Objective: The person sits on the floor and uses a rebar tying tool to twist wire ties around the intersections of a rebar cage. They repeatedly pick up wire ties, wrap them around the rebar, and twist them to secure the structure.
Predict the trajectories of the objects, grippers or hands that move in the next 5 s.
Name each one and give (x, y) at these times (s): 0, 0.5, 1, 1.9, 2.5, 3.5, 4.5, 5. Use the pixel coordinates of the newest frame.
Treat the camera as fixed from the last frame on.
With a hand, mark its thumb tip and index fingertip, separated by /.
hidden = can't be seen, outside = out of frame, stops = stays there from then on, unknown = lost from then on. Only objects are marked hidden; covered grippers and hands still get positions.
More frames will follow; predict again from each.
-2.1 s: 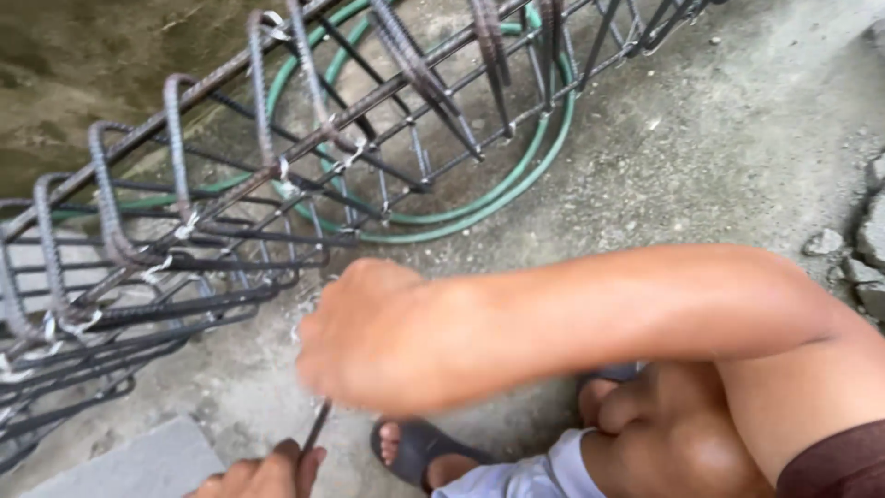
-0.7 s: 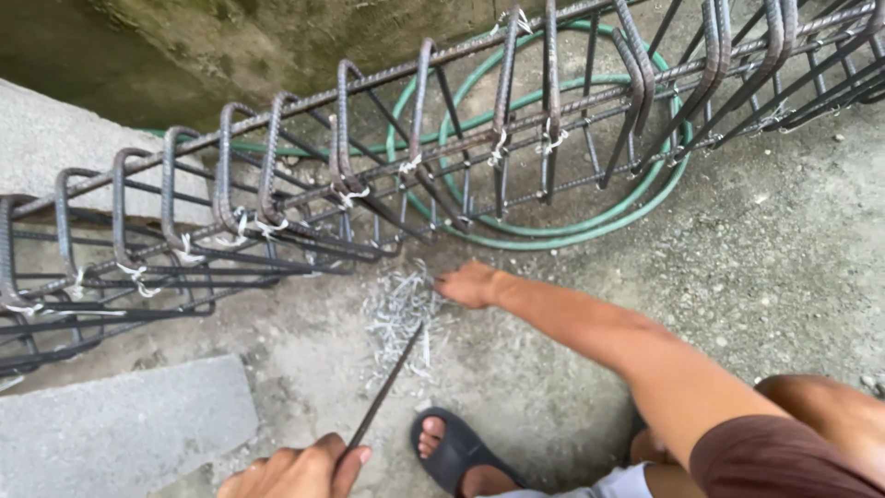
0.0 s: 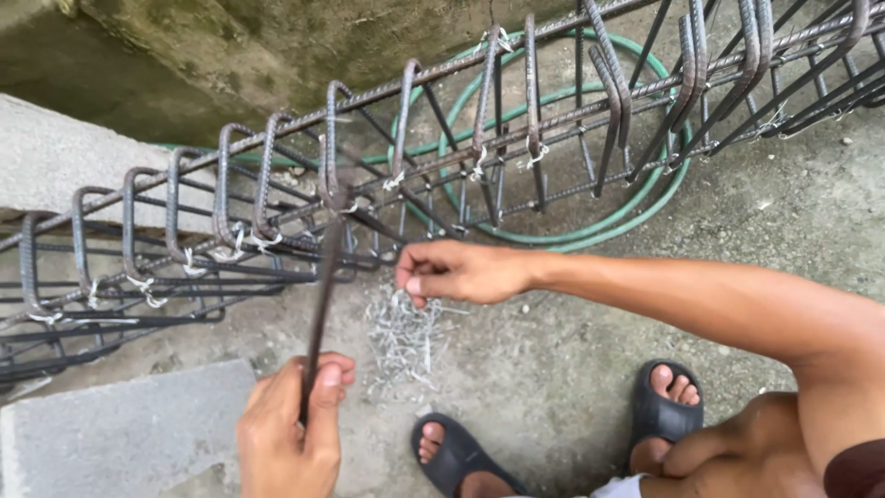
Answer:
steel rebar tying hook: (325, 290) (379, 229) (375, 184) (378, 129) (366, 136) stops
bent silver wire tie: (407, 293) (403, 273) (436, 227) (469, 197) (418, 239) (438, 251) stops
left hand: (335, 380)/(346, 370) (388, 337)/(391, 332) (375, 307)/(366, 288) (385, 201)/(386, 173) (437, 295)/(444, 276) (422, 296)/(428, 284) (409, 298)/(416, 275) (418, 290)/(428, 266)
right hand: (414, 287)/(407, 293) (423, 257)/(409, 266) (436, 228)/(444, 236) (482, 151)/(477, 170) (453, 266)/(421, 219) (454, 251)/(455, 241) (446, 241)/(426, 227) (452, 220)/(437, 233)

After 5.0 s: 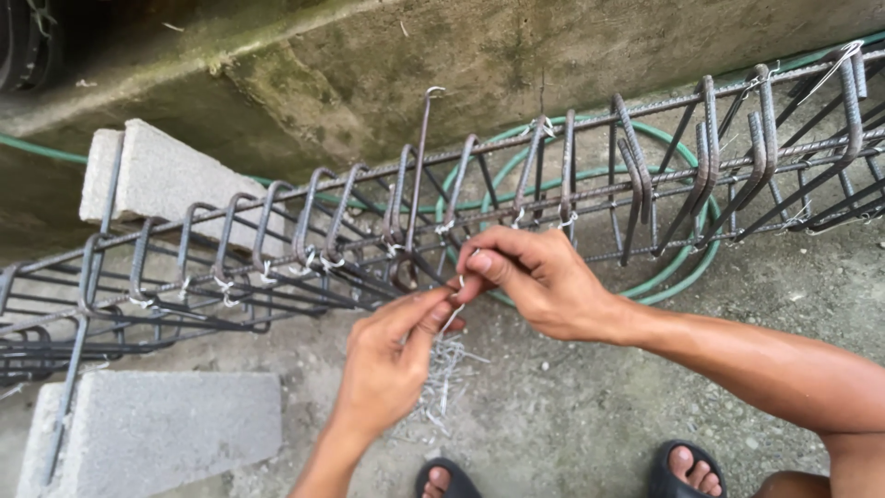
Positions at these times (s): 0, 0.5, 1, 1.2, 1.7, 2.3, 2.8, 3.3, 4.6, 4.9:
bent silver wire tie: (460, 286) (439, 285) (465, 278) (469, 279) (458, 268) (470, 293) (472, 298) (466, 300) (469, 289) (482, 305)
left hand: (442, 316)/(454, 298) (446, 313)/(458, 319) (482, 309)/(490, 327) (485, 312)/(496, 327) (471, 326)/(478, 299) (458, 341)/(466, 325) (448, 338)/(449, 335) (444, 336)/(452, 322) (454, 339)/(464, 322) (451, 345)/(467, 327)
right hand: (476, 263)/(464, 272) (459, 289)/(444, 273) (493, 253)/(471, 262) (502, 236)/(478, 258) (494, 216)/(469, 230) (482, 291)/(474, 283) (484, 316)/(478, 298) (477, 314)/(479, 301) (470, 304)/(468, 299) (502, 322)/(459, 310)

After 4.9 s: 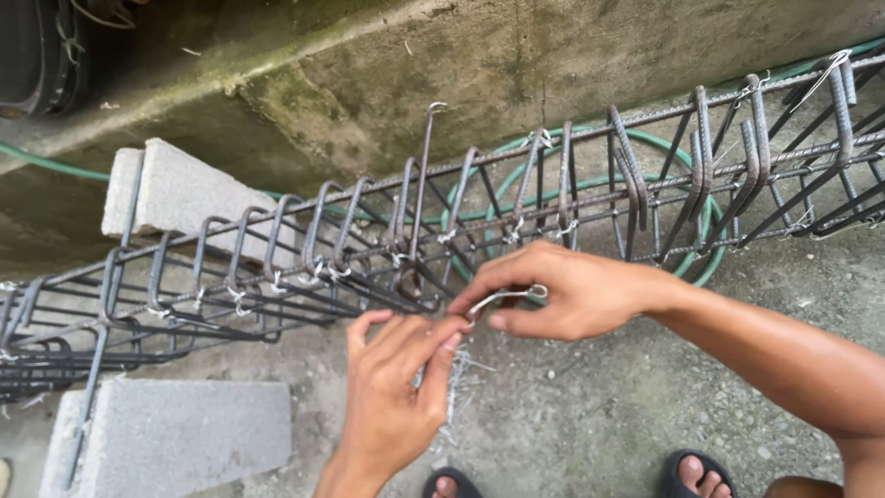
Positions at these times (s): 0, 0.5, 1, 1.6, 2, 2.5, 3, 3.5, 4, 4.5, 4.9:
bent silver wire tie: (478, 306) (450, 297) (435, 287) (434, 318) (440, 315) (438, 297) (443, 281) (436, 317) (434, 314) (436, 293) (437, 289)
left hand: (450, 345)/(464, 328) (442, 316)/(441, 291) (405, 316)/(382, 297) (386, 301)/(403, 302) (390, 316)/(403, 317) (410, 317)/(414, 309) (395, 306)/(401, 305) (401, 318)/(414, 329) (409, 321)/(415, 325) (411, 306)/(417, 305) (410, 311)/(420, 310)
right hand: (498, 322)/(457, 311) (471, 303)/(464, 293) (465, 290)/(458, 282) (459, 347)/(456, 333) (463, 331)/(457, 305) (463, 304)/(462, 308) (469, 271)/(462, 280) (466, 312)/(503, 315) (460, 312)/(466, 300) (465, 291)/(460, 294) (465, 288)/(464, 283)

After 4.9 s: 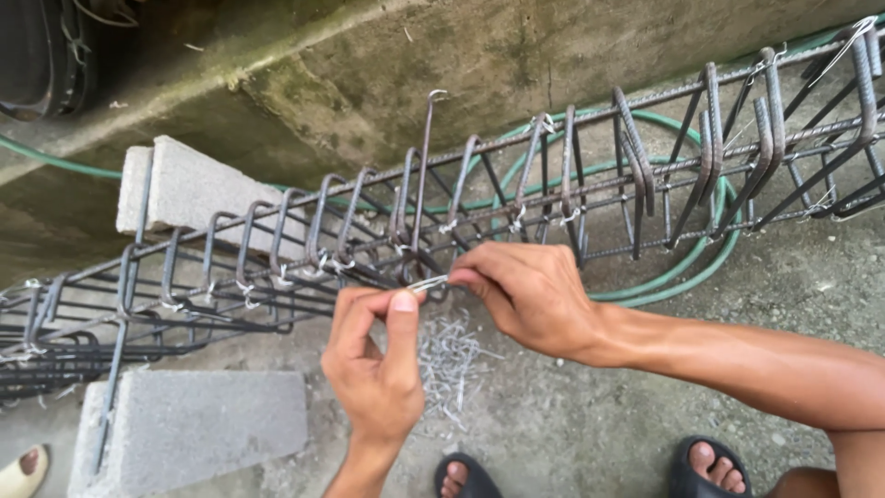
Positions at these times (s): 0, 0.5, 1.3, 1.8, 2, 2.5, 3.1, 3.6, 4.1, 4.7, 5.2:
bent silver wire tie: (434, 282) (424, 282) (437, 311) (477, 275) (472, 238) (502, 244) (500, 257) (465, 269) (482, 298) (477, 285) (491, 329)
left hand: (407, 305)/(417, 304) (396, 302)/(412, 295) (414, 316)/(423, 312) (429, 318)/(446, 294) (453, 312)/(460, 296) (488, 324)/(503, 316) (474, 319)/(467, 294) (466, 293)/(462, 280) (483, 335)/(465, 331) (493, 338)/(492, 302) (422, 268)/(399, 267)
right hand: (463, 281)/(461, 276) (455, 283)/(451, 306) (457, 308)/(477, 351) (487, 257)/(466, 236) (486, 239)/(452, 215) (509, 219)/(483, 218) (499, 246)/(474, 230) (474, 263)/(474, 249) (493, 308)/(510, 299) (487, 281)/(471, 289) (477, 341)/(514, 347)

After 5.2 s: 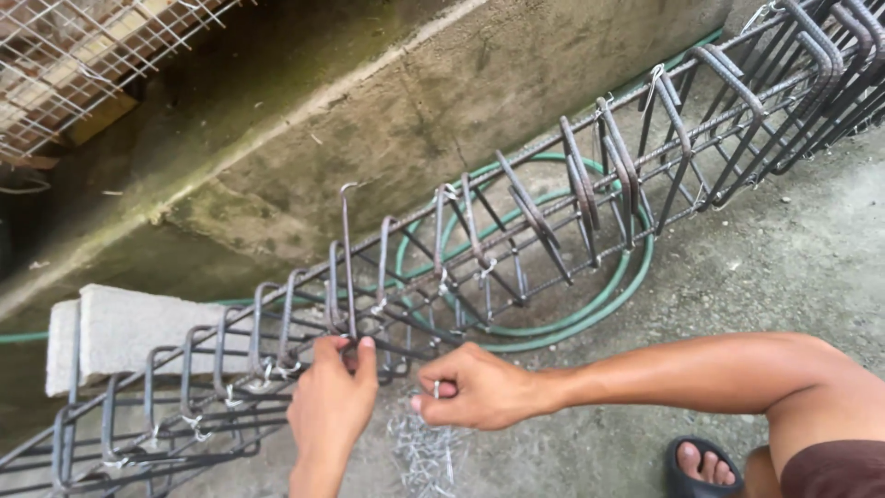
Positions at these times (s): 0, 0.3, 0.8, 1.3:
steel rebar tying hook: (348, 279) (340, 280) (200, 317) (417, 340)
bent silver wire tie: (436, 390) (448, 368) (516, 225) (529, 199)
left hand: (362, 346)/(341, 350) (353, 334)/(348, 340) (320, 394)/(323, 374) (415, 417)/(443, 410)
right hand: (425, 405)/(460, 401) (436, 381)/(469, 380) (529, 233)/(516, 242) (544, 199)/(540, 190)

